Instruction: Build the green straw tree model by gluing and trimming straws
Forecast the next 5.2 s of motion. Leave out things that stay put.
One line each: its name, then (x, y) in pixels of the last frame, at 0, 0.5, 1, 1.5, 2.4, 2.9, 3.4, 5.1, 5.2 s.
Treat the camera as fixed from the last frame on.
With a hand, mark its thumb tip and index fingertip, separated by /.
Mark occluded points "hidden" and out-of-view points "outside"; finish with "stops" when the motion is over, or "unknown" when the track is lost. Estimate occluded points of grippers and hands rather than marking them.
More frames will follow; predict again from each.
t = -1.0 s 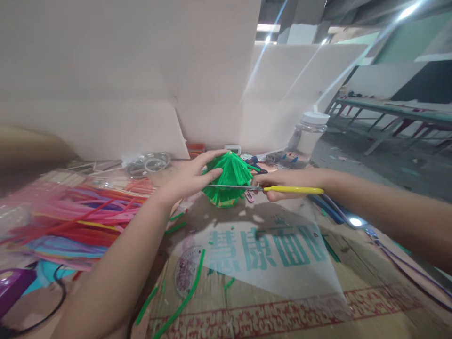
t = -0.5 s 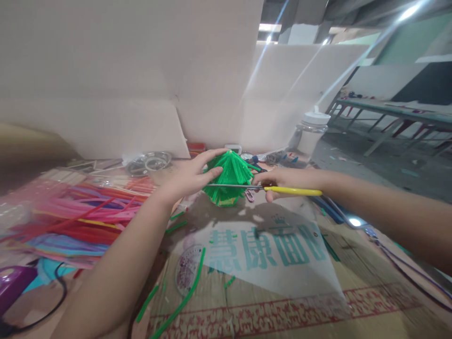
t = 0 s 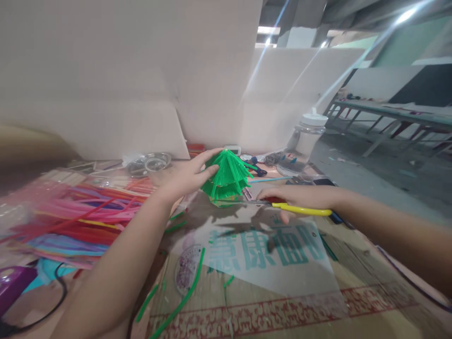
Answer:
scissors with yellow and red handles: (269, 205) (252, 230) (252, 230) (252, 230) (256, 227) (281, 233) (282, 199) (285, 192) (282, 189)
left hand: (222, 166)/(224, 150) (225, 167)/(226, 149) (228, 170)/(230, 152) (231, 172)/(235, 154) (223, 166)/(225, 151) (220, 167)/(215, 160) (214, 191)/(203, 198) (215, 190)/(216, 183) (217, 189)/(218, 181)
right hand: (275, 217)/(258, 208) (250, 203)/(242, 205) (229, 183)/(234, 195) (233, 192)/(233, 198) (274, 231)/(253, 225) (284, 242)/(271, 230) (287, 215)/(273, 204) (285, 208)/(272, 194) (279, 207)/(268, 192)

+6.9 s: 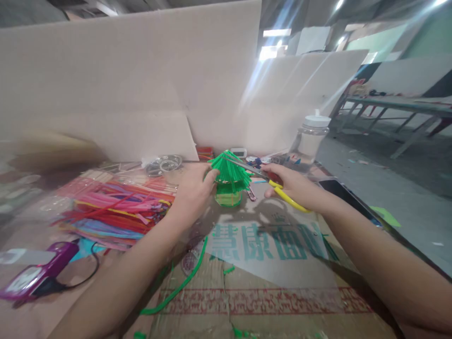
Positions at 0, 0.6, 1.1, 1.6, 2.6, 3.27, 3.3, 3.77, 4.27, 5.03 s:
scissors with yellow and red handles: (266, 177) (264, 181) (264, 176) (255, 173) (291, 171) (292, 191) (294, 194) (286, 204) (288, 194) (277, 193)
left hand: (213, 183)/(219, 172) (216, 179)/(218, 172) (211, 176)/(214, 174) (213, 176)/(215, 176) (223, 172)/(221, 160) (233, 163)/(236, 153) (234, 163)/(237, 153) (227, 159)/(232, 153) (236, 159)/(243, 153) (235, 160)/(242, 154)
right hand: (265, 192)/(257, 176) (260, 196)/(255, 181) (264, 191)/(265, 171) (263, 177)/(259, 168) (282, 181)/(278, 169) (295, 206)/(280, 198) (297, 209)/(281, 201) (293, 214)/(280, 212) (294, 203)/(289, 205) unknown

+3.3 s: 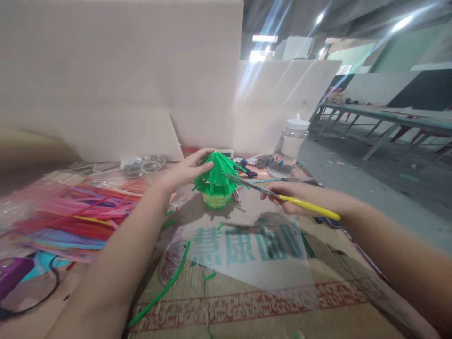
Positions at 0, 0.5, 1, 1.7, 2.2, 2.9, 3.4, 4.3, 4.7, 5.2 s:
green straw tree model: (217, 179) (208, 179) (215, 180) (215, 179) (214, 179) (215, 180) (215, 180) (208, 176) stops
scissors with yellow and red handles: (274, 195) (267, 206) (269, 195) (259, 195) (252, 194) (248, 193) (247, 193) (243, 225) (242, 225) (259, 216)
left hand: (217, 165)/(221, 154) (209, 160)/(215, 154) (218, 160)/(226, 155) (217, 161)/(225, 155) (216, 160)/(225, 155) (219, 162)/(227, 157) (218, 163)/(226, 156) (211, 160)/(213, 151) (208, 158)/(208, 151) (206, 156)/(211, 152)
right hand: (276, 211)/(263, 203) (272, 216)/(262, 214) (273, 204)/(271, 206) unknown

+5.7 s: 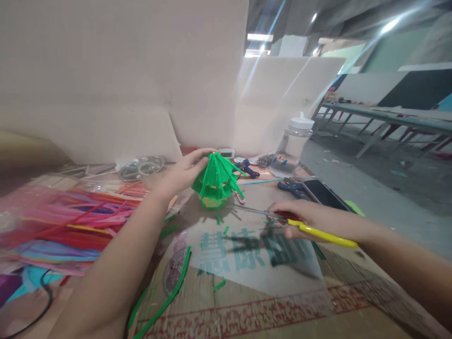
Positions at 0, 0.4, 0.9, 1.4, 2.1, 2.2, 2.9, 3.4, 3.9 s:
scissors with yellow and red handles: (283, 220) (274, 195) (268, 194) (270, 191) (277, 185) (277, 185) (266, 188) (271, 190) (269, 190)
left hand: (212, 158)/(218, 154) (220, 161)/(225, 154) (219, 160)/(224, 153) (218, 160)/(222, 153) (217, 161)/(220, 152) (216, 161)/(220, 153) (219, 164)/(224, 155) stops
right hand: (281, 234)/(274, 223) (276, 208)/(271, 205) (272, 206)/(273, 205) (271, 198)/(276, 196) (277, 193)/(280, 202) (278, 195)/(281, 202) (271, 198)/(274, 194) (275, 203)/(275, 204) (272, 198)/(274, 191)

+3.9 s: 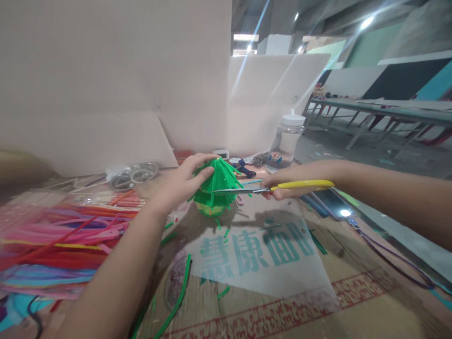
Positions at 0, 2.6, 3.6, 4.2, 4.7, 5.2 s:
scissors with yellow and red handles: (267, 190) (258, 238) stops
left hand: (215, 169)/(219, 158) (206, 179)/(205, 187) (192, 177)/(196, 167) (199, 196)/(204, 179) (187, 180)/(186, 184) (76, 138)/(117, 159)
right hand: (270, 198)/(272, 190) (231, 179)/(221, 165) (231, 186)/(223, 166) (231, 187)/(225, 171) (229, 188)/(227, 181) (222, 192)/(227, 182)

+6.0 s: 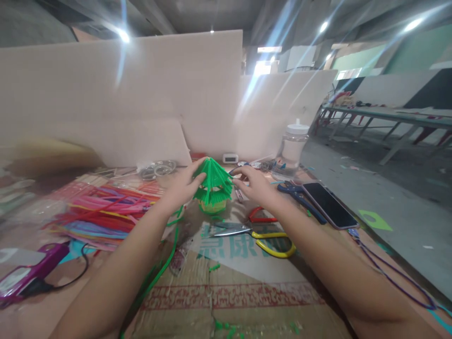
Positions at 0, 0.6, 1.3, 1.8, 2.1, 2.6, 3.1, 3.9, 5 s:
scissors with yellow and red handles: (251, 229) (251, 229) (251, 229) (250, 228) (251, 228) (269, 226) (263, 198) (255, 195) (250, 197)
left hand: (206, 173)/(207, 158) (213, 181)/(209, 160) (215, 194)/(212, 159) (225, 192)/(220, 165) (209, 191)/(216, 164) (205, 190)/(215, 165) (211, 183)/(217, 164) (211, 184)/(218, 166) (210, 185)/(218, 168)
right hand: (233, 179)/(230, 174) (229, 186)/(225, 175) (233, 183)/(236, 178) (273, 232)/(251, 221) (269, 234)/(246, 223) (266, 240)/(257, 221) (265, 208)/(266, 206) (257, 193)/(260, 187) (252, 209)/(253, 205)

